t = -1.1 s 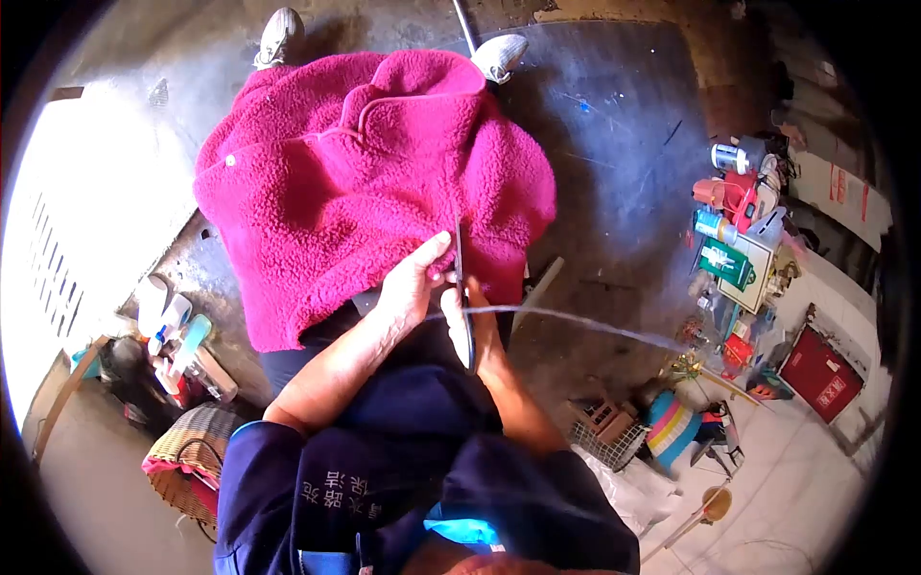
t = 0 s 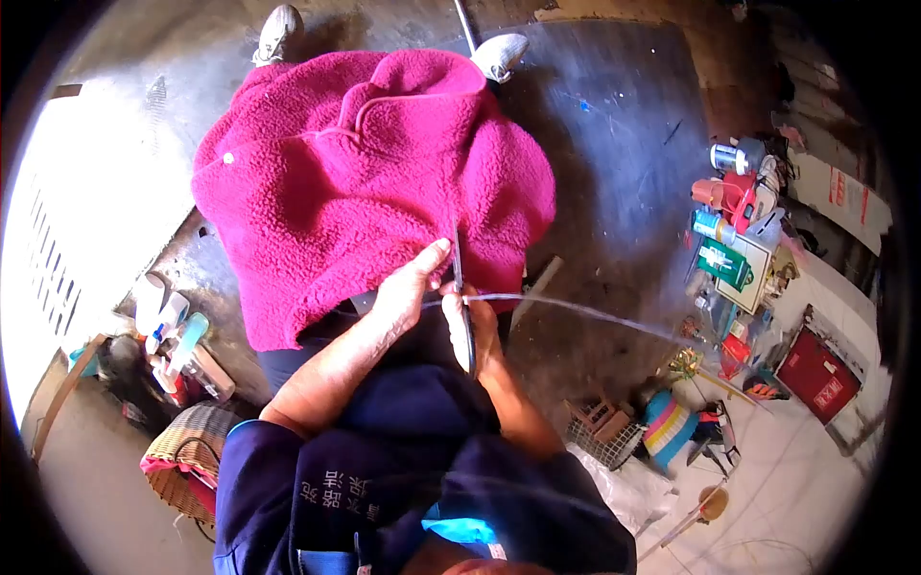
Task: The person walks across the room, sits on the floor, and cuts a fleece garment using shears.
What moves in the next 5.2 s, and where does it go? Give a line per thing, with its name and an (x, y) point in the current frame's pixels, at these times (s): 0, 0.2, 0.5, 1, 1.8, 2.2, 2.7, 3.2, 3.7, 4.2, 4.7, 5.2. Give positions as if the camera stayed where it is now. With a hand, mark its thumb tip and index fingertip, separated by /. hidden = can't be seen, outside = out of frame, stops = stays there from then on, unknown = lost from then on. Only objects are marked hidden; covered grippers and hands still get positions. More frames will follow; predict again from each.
left hand: (440, 243)/(449, 250) (440, 245)/(449, 252) (442, 246)/(446, 258) (439, 251)/(448, 254) (436, 255)/(445, 256) (441, 261)/(449, 269) (443, 262)/(451, 263) (436, 262)/(441, 265) (430, 239)/(436, 244) (429, 248)/(436, 252) (432, 255)/(440, 261) (424, 256)/(435, 258)
right hand: (449, 295)/(444, 294) (449, 296)/(448, 293) (451, 299)/(445, 299) (448, 299)/(439, 305) (458, 312)/(443, 314) (448, 300)/(445, 297) (447, 306)/(447, 296) (449, 304)/(440, 322) (447, 308)/(439, 318) (444, 301)/(436, 303) (438, 288)/(436, 295) (453, 288)/(442, 300)

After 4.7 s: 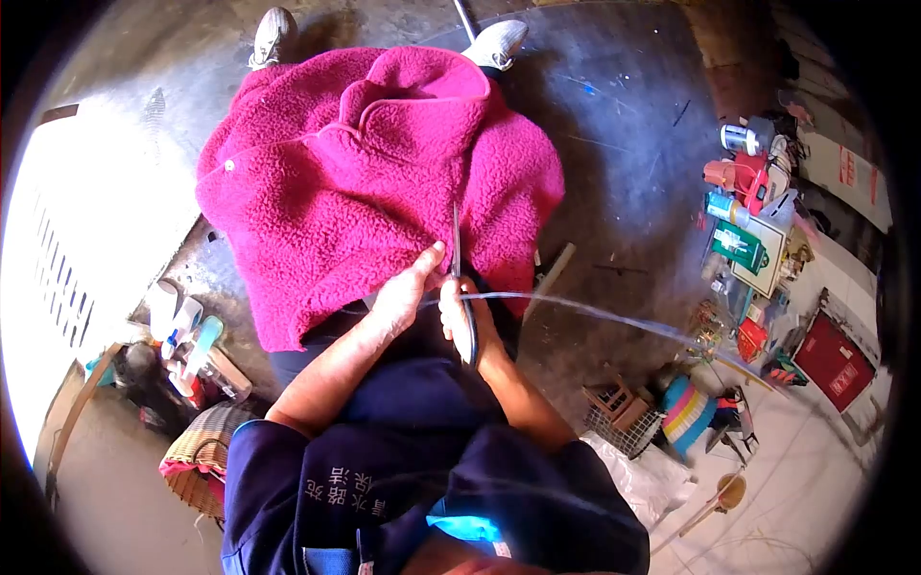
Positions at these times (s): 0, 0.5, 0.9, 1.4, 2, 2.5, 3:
black-handled shears: (459, 280) (462, 282) (464, 283) (462, 276) (457, 263) (461, 265) (455, 255)
left hand: (437, 251)/(447, 257) (430, 252)/(441, 253) (427, 250)/(438, 250) (428, 251)/(440, 260) (429, 258)/(444, 268) (421, 267)/(432, 276) (419, 270)/(429, 281)
right hand: (445, 284)/(444, 291) (461, 284)/(450, 296) (465, 286)/(445, 297) (457, 278)/(446, 291) (452, 267)/(442, 279) (458, 266)/(448, 286) (453, 259)/(441, 276)

